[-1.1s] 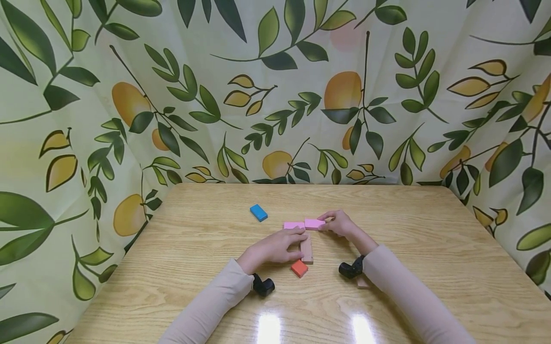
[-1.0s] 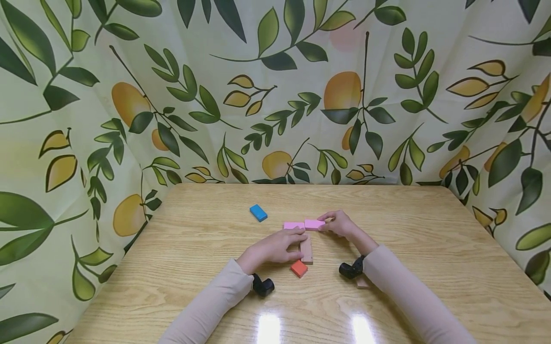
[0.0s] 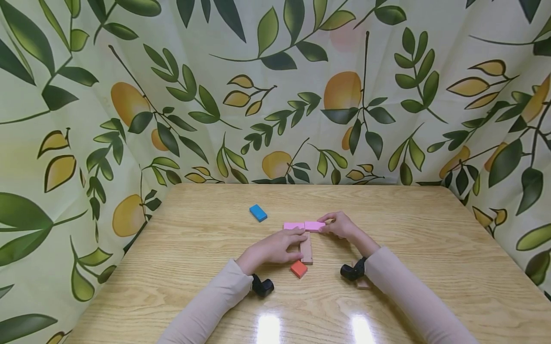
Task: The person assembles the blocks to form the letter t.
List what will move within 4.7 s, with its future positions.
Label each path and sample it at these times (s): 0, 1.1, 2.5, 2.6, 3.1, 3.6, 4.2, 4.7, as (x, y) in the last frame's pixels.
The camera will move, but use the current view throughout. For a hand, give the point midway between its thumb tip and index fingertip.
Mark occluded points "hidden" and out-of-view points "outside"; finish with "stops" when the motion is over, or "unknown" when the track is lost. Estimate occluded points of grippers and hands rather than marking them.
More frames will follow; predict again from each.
left hand: (309, 249) (309, 249) (301, 239) (299, 238) (288, 229) (276, 219) (266, 213) (258, 210)
right hand: (322, 228) (322, 230) (321, 228) (320, 229) (317, 233) (310, 235) (306, 240) (305, 241)

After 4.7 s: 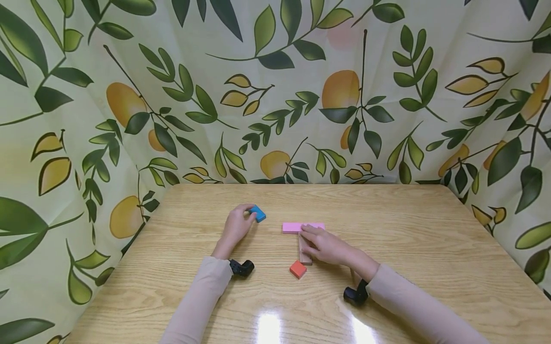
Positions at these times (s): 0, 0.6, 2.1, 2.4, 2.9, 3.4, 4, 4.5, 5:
blue rectangular block: (257, 213) (257, 212) (258, 213) (259, 212) (261, 213) (263, 213) (265, 213) stops

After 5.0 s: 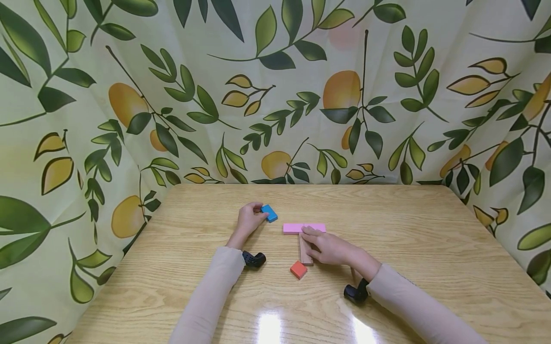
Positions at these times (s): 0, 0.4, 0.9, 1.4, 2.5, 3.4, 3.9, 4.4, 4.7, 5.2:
blue rectangular block: (269, 213) (271, 213) (273, 214) (275, 214) (278, 214) (282, 214) (284, 214) stops
left hand: (267, 210) (269, 210) (271, 210) (273, 210) (278, 210) (281, 211) (283, 210) (284, 210) stops

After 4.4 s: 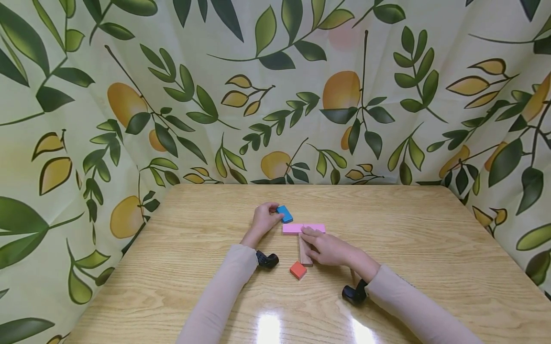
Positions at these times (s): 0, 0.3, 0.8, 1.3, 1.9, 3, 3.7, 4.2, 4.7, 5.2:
blue rectangular block: (285, 214) (286, 214) (288, 214) (290, 214) (292, 214) (295, 215) (297, 214) stops
left hand: (284, 211) (286, 210) (288, 211) (290, 211) (291, 211) (294, 212) (296, 210) stops

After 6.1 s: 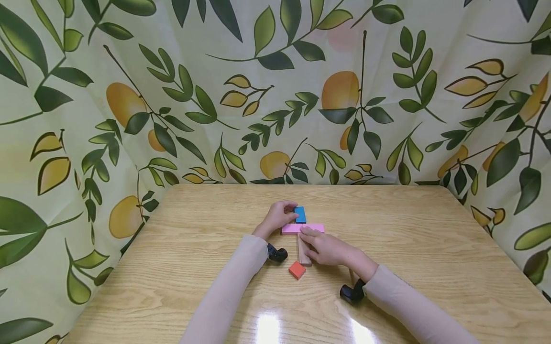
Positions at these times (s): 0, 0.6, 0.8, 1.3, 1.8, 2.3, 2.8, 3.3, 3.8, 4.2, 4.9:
left hand: (301, 211) (302, 212) (302, 211) (303, 212) (303, 212) (303, 214) (302, 215) (300, 222) (301, 221) (303, 214) (304, 214)

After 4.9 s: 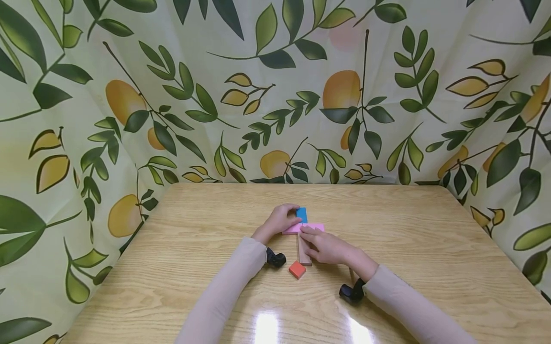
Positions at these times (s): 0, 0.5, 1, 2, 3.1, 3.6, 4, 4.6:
left hand: (304, 214) (303, 215) (303, 220) (307, 242) stops
right hand: (306, 244) (306, 244) (306, 245) (308, 261) (300, 274) (301, 276) (303, 278) (306, 279)

